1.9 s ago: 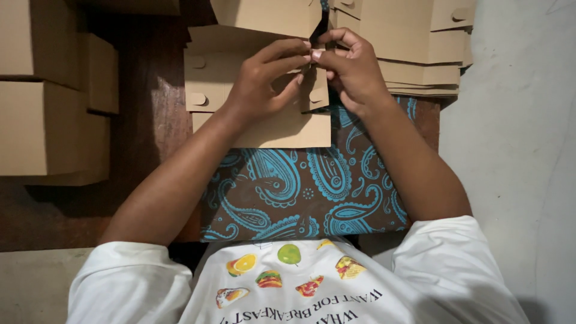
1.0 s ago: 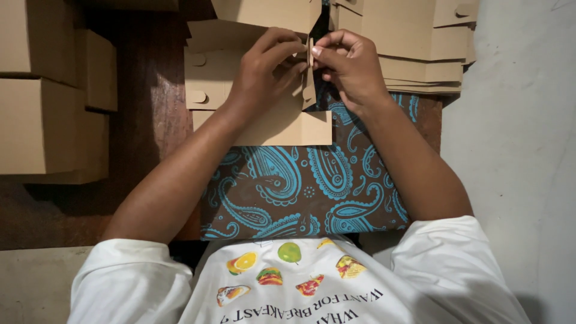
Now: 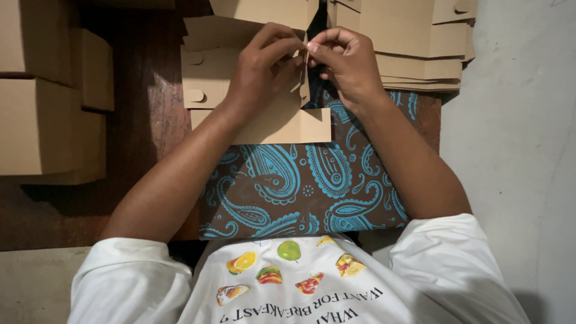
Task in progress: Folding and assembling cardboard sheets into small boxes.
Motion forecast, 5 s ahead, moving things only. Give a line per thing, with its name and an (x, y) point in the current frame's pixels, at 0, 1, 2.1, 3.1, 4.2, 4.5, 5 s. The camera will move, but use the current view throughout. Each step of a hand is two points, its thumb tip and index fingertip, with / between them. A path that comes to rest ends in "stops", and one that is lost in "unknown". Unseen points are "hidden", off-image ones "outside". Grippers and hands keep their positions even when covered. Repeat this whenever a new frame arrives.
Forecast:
brown cardboard folding box: (255, 67) (263, 64) (281, 53) (283, 58) stops
left hand: (301, 56)/(303, 48) (239, 32)/outside (209, 46)/(209, 33) (224, 45)/(216, 31) (226, 44)/(220, 39) (230, 45)/(224, 40) (235, 47)/(230, 39)
right hand: (305, 46)/(312, 45) (321, 51)/(313, 37) (250, 79)/(241, 39) (241, 82)/(225, 45) (249, 72)/(239, 44) (250, 73)/(241, 36) (250, 75)/(238, 34)

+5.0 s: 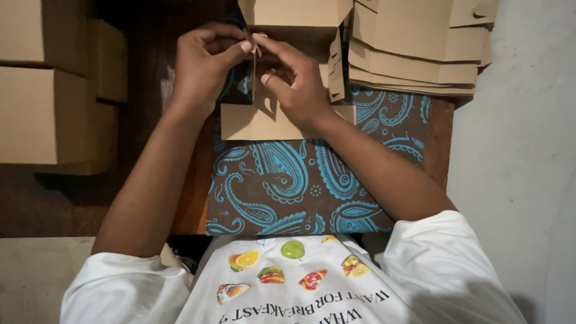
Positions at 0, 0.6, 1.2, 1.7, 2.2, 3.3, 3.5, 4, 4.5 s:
brown cardboard folding box: (295, 59) (293, 58) (292, 58) (292, 58) (293, 54) (288, 55) (289, 53) (287, 42) (286, 34)
left hand: (251, 45)/(247, 38) (247, 44)/(246, 35) (246, 41)/(243, 34) (247, 42)/(242, 36) (315, 123)/(312, 128) (319, 121)/(312, 129) (318, 124)/(309, 130) (323, 96)/(319, 115) (334, 84)/(330, 81)
right hand: (265, 75)/(255, 33) (265, 74)/(250, 37) (262, 78)/(249, 41) (261, 83)/(254, 59) (277, 59)/(272, 52) (351, 89)/(335, 82) (353, 88)/(340, 83) (325, 87)/(320, 78) (347, 82)/(343, 62)

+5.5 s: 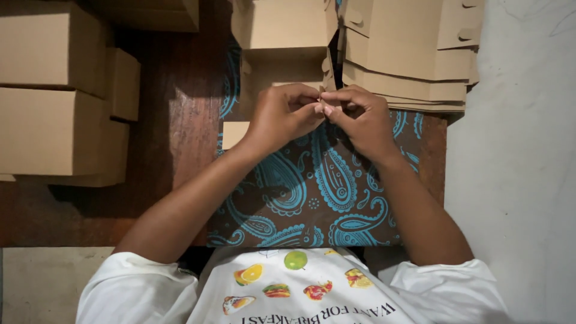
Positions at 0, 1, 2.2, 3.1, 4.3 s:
right hand: (323, 108)/(323, 92) (321, 108)/(323, 93) (325, 106)/(329, 92) (322, 111)/(329, 100) (331, 104)/(337, 85)

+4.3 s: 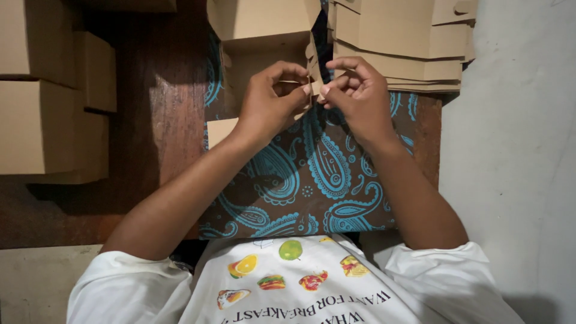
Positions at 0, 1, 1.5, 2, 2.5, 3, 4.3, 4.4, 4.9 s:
brown cardboard folding box: (268, 52) (268, 53) (269, 52) (291, 48) (292, 47) (289, 55) (284, 30) (285, 29) (289, 31)
left hand: (309, 87)/(309, 79) (311, 93)/(315, 75) (304, 97)/(318, 75) (251, 63)/(228, 67) (261, 92)/(246, 100) (256, 89)/(230, 105) (248, 55)/(247, 69) (248, 54)/(247, 69) (253, 59)/(251, 73)
right hand: (322, 87)/(327, 66) (307, 95)/(317, 85) (315, 94)/(321, 85) (339, 85)/(330, 81) (267, 133)/(268, 113) (268, 126)/(268, 129) (260, 74)/(249, 53) (260, 75)/(249, 54) (259, 80)/(257, 47)

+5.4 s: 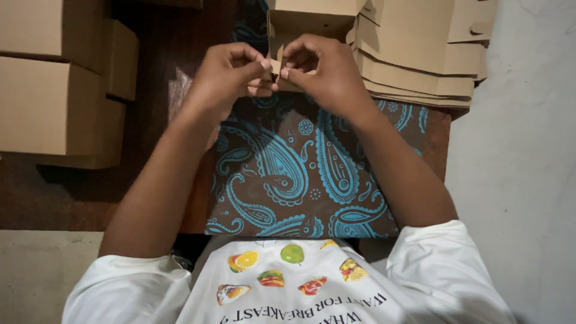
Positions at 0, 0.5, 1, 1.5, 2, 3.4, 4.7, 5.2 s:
brown cardboard folding box: (313, 34) (314, 35) (315, 35) (313, 34) (313, 42) (301, 43) (293, 37) (293, 37)
left hand: (272, 62)/(268, 68) (279, 71)/(271, 76) (276, 61)/(277, 74) (279, 63)/(271, 65) (277, 62)/(269, 68) (252, 39)/(251, 15) (264, 75)/outside (264, 72)/(248, 4)
right hand: (282, 71)/(282, 62) (279, 82)/(280, 61) (278, 76)/(283, 66) (284, 64)/(276, 43) (278, 83)/(271, 37) (377, 50)/(346, 9) (349, 35)/(336, 5) (342, 33)/(338, 1)

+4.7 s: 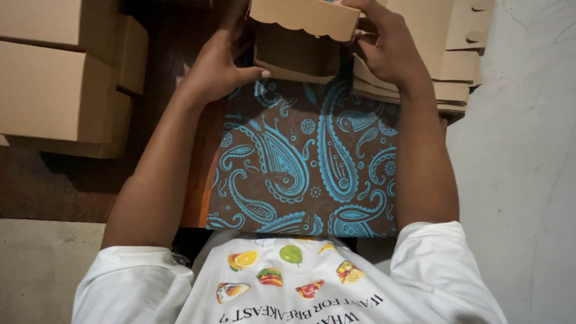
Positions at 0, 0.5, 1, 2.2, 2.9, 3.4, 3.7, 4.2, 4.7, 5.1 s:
brown cardboard folding box: (299, 38) (299, 38) (299, 39) (291, 42) (287, 39) (287, 38) (289, 38) (291, 36) (288, 23) (323, 8)
left hand: (270, 74)/outside (270, 71)/(257, 6) (269, 69)/(261, 13) (262, 61)/(241, 6) (267, 67)/(243, 18) (274, 69)/(255, 10) (232, 25)/outside (264, 45)/(258, 27) (251, 29)/outside (248, 29)/outside
right hand: (352, 38)/(340, 9) (345, 36)/(342, 6) (362, 41)/(345, 17) (357, 46)/(333, 27) (345, 48)/(334, 29) (321, 64)/(313, 35) (370, 16)/outside (307, 58)/(319, 4) (331, 27)/outside (365, 6)/outside

